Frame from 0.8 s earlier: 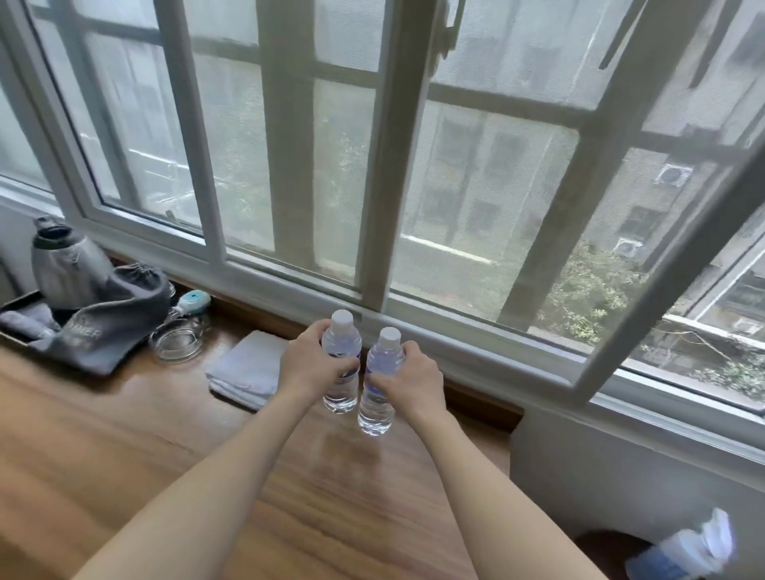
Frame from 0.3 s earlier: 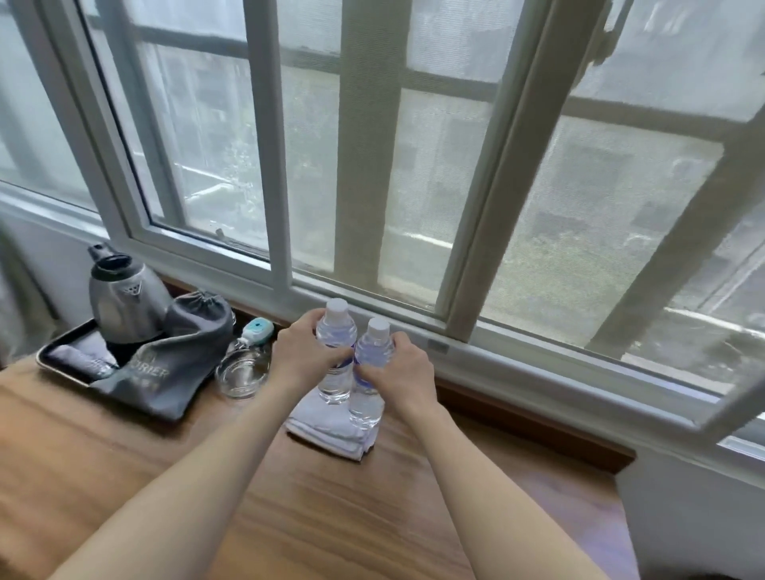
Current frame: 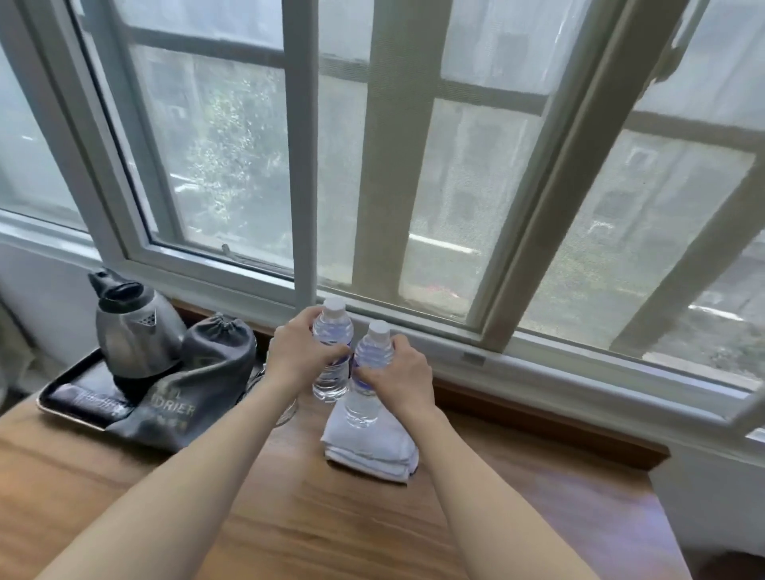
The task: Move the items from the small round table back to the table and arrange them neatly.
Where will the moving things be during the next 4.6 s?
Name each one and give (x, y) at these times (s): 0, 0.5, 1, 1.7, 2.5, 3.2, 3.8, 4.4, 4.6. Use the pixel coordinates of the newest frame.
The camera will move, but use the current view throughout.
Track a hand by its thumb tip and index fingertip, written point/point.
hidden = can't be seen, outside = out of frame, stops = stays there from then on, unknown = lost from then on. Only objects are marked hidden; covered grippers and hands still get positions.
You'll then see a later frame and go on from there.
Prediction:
clear water bottle with blue label: (332, 349) (310, 342) (304, 340) stops
clear water bottle with blue label: (369, 373) (346, 361) (332, 359) (325, 368) stops
folded white towel: (373, 441) (373, 441) (373, 441) (373, 441) (373, 441) (378, 428) (402, 434) stops
left hand: (349, 349)/(330, 314) (324, 342)/(306, 313) (319, 342)/(306, 313) (313, 346)/(310, 314) (324, 425)/(329, 405) (370, 445)/(356, 408) (398, 453)/(385, 414) (405, 456)/(386, 406) (404, 458)/(386, 403)
right hand: (355, 368)/(383, 357) (333, 356)/(357, 344) (318, 353)/(344, 343) (306, 369)/(336, 346) (330, 399)/(376, 366) (365, 430)/(395, 398) (393, 436)/(421, 408) (398, 437)/(426, 400) (399, 438)/(425, 403)

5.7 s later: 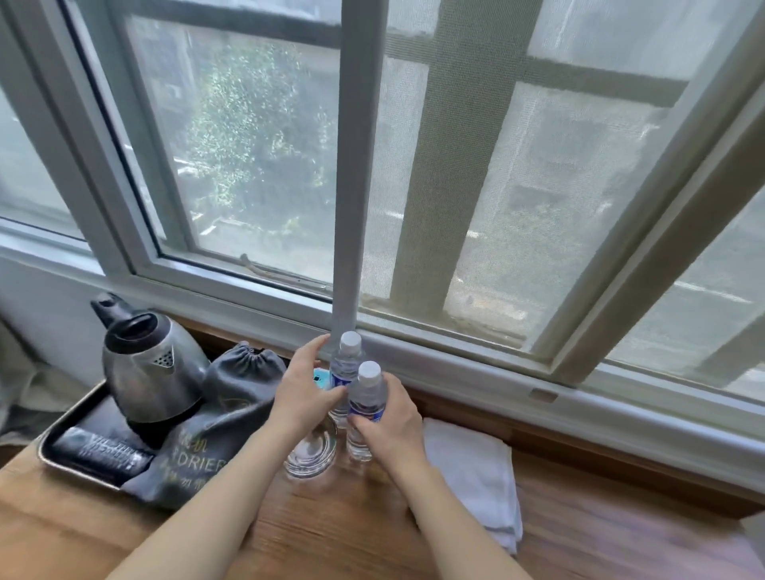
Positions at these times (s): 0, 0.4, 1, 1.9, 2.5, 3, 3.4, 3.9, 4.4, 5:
clear water bottle with blue label: (344, 379) (348, 380) (369, 387) (368, 392) (371, 386) (368, 386) (369, 383) stops
clear water bottle with blue label: (366, 410) (393, 404) (404, 401) (405, 400) (408, 396) (407, 395) stops
left hand: (347, 391)/(328, 338) (358, 389)/(353, 345) (381, 396)/(371, 350) (377, 380)/(375, 353) (371, 413)/(360, 368) (384, 419)/(361, 370) (377, 417)/(358, 374) (379, 419)/(360, 373) (373, 421)/(359, 378) (373, 419)/(359, 375)
right hand: (347, 415)/(370, 376) (379, 408)/(403, 373) (387, 407)/(412, 368) (391, 407)/(414, 369) (390, 418)/(417, 390) (395, 421)/(416, 391) (395, 419)/(415, 389) (395, 418)/(412, 384) (392, 422)/(410, 397) (392, 422)/(409, 397)

